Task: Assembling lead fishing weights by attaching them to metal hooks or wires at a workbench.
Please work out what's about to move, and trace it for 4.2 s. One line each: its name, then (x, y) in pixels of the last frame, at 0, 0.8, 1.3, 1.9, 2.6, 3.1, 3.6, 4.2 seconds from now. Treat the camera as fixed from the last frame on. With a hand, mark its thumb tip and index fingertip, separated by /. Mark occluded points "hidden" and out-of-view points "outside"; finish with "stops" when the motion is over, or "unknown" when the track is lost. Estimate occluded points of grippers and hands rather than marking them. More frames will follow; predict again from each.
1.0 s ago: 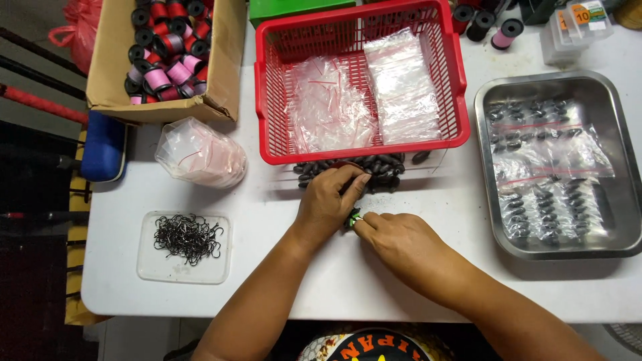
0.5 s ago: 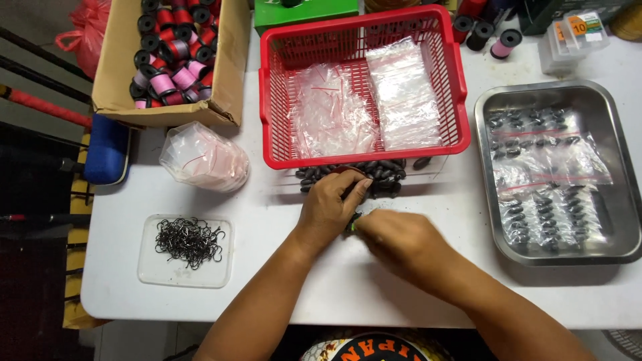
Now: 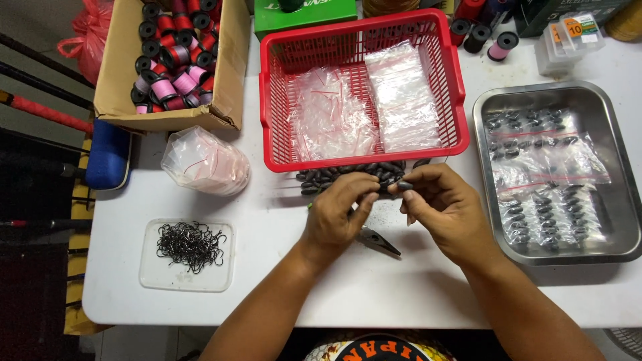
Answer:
dark oval lead weight: (403, 186) (382, 195) (385, 194) (373, 190) (375, 199) hidden hidden hidden
left hand: (376, 191)/(380, 185) (380, 198)/(380, 190) (374, 191)/(381, 186) (382, 197)/(377, 183) (385, 200)/(379, 194) (378, 200)/(376, 185) (380, 201)/(374, 194) (392, 210)/(389, 197)
right hand: (405, 193)/(403, 179) (387, 199)/(379, 190) (396, 198)/(404, 210) (393, 196)/(403, 204) (471, 150)/(465, 148) (460, 168)/(454, 163) (499, 146)/(498, 141) (445, 144)/(448, 142)

